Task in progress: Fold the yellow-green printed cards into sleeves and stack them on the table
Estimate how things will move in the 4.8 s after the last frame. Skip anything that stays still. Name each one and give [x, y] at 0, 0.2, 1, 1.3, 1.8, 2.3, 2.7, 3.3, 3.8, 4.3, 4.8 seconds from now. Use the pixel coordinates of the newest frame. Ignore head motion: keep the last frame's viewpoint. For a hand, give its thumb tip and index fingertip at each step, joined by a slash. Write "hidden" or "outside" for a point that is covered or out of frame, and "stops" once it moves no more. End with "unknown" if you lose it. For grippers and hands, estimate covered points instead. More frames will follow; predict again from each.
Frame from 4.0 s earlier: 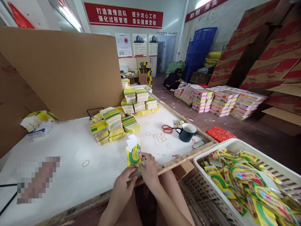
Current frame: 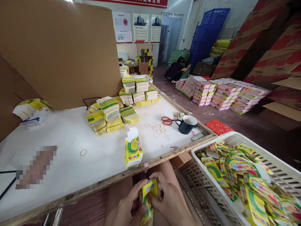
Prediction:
yellow-green printed card sleeve: [148, 201] [146, 203] hidden hidden [264, 209] stops
yellow-green printed card sleeve: hidden hidden [133, 148] [133, 149] [139, 164] [143, 165] [143, 160] [142, 168] [140, 184] [143, 185] [146, 190]
left hand: [149, 205]/[147, 181] [144, 201]/[144, 179] [134, 164]/[136, 154] [129, 164]/[136, 161] [132, 168]/[133, 160] [137, 168]/[142, 164] [137, 160]/[140, 161] [133, 164]/[133, 158] [137, 183]/[145, 171] [140, 179]/[145, 175] [141, 190]/[138, 170]
right hand: [153, 197]/[148, 181] [151, 194]/[147, 177] [197, 171]/[195, 165] [156, 163]/[152, 169] [148, 163]/[146, 165] [151, 165]/[148, 166] [151, 163]/[148, 162] [151, 167]/[149, 166] [152, 174]/[150, 171] [148, 182]/[145, 175] [153, 186]/[150, 171]

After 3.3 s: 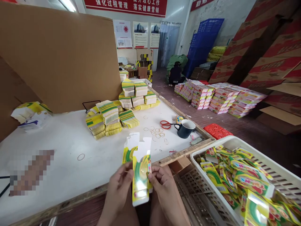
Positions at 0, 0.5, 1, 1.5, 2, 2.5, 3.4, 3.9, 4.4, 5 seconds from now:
yellow-green printed card sleeve: [141, 173] [138, 191] [142, 192] [144, 197] [148, 212] [146, 209] [163, 211] [245, 199] stops
yellow-green printed card sleeve: [129, 153] [129, 153] [129, 153] [129, 153] [129, 153] [129, 153] [129, 153] [133, 157] [133, 160] [137, 180]
left hand: [132, 169]/[132, 163] [135, 189]/[143, 176] [139, 185]/[144, 181] [139, 197]/[137, 175] [143, 203]/[144, 183] [143, 202]/[145, 181] [161, 200]/[163, 185] [130, 170]/[134, 165] [134, 172]/[134, 156] [130, 181]/[140, 169]
right hand: [150, 173]/[148, 172] [150, 180]/[149, 177] [147, 188]/[144, 180] [152, 192]/[149, 176] [156, 189]/[147, 182] [152, 196]/[147, 181] [165, 188]/[163, 187] [200, 182]/[197, 178] [142, 160]/[141, 154] [146, 177]/[144, 176]

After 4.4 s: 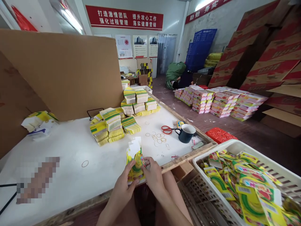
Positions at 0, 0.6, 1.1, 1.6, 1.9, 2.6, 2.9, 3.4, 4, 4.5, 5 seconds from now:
yellow-green printed card sleeve: [135, 163] [139, 181] [141, 181] [143, 198] [147, 203] [148, 206] [147, 203] [188, 207] [263, 214] stops
yellow-green printed card sleeve: hidden hidden hidden [134, 159] [134, 159] [134, 159] [134, 159] [136, 159] [134, 160] [135, 164] [139, 175]
left hand: [137, 177]/[136, 161] [133, 185]/[142, 174] [139, 182]/[135, 171] [141, 200]/[140, 187] [145, 209]/[141, 179] [147, 204]/[147, 182] [145, 201]/[144, 181] [141, 178]/[139, 162] [133, 180]/[131, 164] [131, 163]/[128, 156] [133, 171]/[140, 162]
right hand: [144, 165]/[143, 158] [148, 180]/[146, 180] [147, 185]/[145, 190] [149, 194]/[146, 177] [152, 190]/[146, 194] [152, 199]/[146, 183] [152, 196]/[148, 178] [215, 174]/[216, 173] [143, 168]/[140, 163] [142, 167]/[143, 167] [147, 175]/[147, 172]

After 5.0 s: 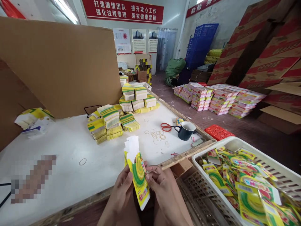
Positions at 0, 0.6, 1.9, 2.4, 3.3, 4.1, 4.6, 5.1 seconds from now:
yellow-green printed card sleeve: [139, 176] [142, 178] [149, 204] [153, 206] [254, 201] stops
yellow-green printed card sleeve: hidden hidden [133, 154] [133, 154] [147, 171] [148, 191] [153, 204] [147, 202]
left hand: [132, 171]/[139, 161] [139, 178]/[129, 161] [146, 201]/[146, 176] [152, 201]/[150, 180] [149, 205]/[154, 194] [146, 191]/[146, 177] [146, 199]/[151, 181] [142, 199]/[147, 183]
right hand: [147, 174]/[147, 171] [148, 179]/[148, 173] [153, 194]/[148, 178] [156, 184]/[150, 180] [156, 175]/[155, 171] [153, 193]/[150, 191] [156, 208]/[143, 206] [154, 207]/[147, 201]

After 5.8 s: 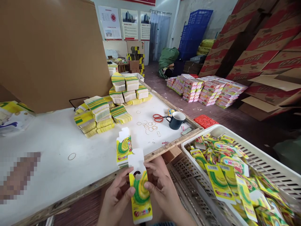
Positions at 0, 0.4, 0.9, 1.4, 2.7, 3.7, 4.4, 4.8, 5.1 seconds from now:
yellow-green printed card sleeve: [140, 190] [143, 198] [142, 194] [142, 193] hidden hidden hidden hidden hidden
yellow-green printed card sleeve: [124, 147] [124, 147] [124, 147] [124, 147] [127, 146] [121, 145] [123, 180] [127, 176] [119, 186]
left hand: [136, 187]/[133, 169] [139, 191]/[138, 168] [139, 187]/[140, 169] [137, 183]/[138, 168] [127, 160]/[124, 146] [125, 163]/[127, 158] [120, 183]/[129, 168] [120, 177]/[132, 168] [111, 173]/[137, 174]
right hand: [145, 183]/[142, 166] [149, 177]/[144, 169] [147, 182]/[142, 168] [148, 179]/[143, 167] [220, 177]/[214, 172] [131, 154]/[129, 148] [135, 176]/[136, 176] [136, 176]/[138, 182] [137, 179]/[135, 168]

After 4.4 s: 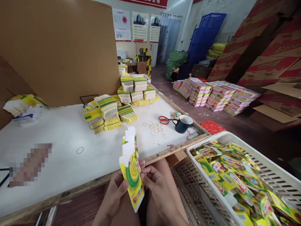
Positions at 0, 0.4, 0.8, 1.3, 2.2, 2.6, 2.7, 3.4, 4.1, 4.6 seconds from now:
yellow-green printed card sleeve: [133, 176] [135, 173] [128, 182] [133, 193] [138, 182] [140, 187] [142, 196] [143, 198] [142, 197] [141, 195]
left hand: [128, 179]/[136, 166] [128, 173]/[138, 166] [119, 168]/[144, 172] [122, 176]/[151, 195] [138, 182]/[141, 176] [136, 191]/[133, 168] [139, 197]/[138, 178] [141, 193]/[141, 173] [141, 190]/[141, 170] [141, 188]/[140, 170]
right hand: [142, 174]/[142, 174] [143, 175]/[144, 180] [144, 177]/[142, 166] [144, 181]/[139, 174] [145, 178]/[144, 173] [147, 183]/[144, 170] [148, 184]/[143, 181] [147, 186]/[143, 173] [146, 186]/[142, 171] [145, 186]/[142, 171]

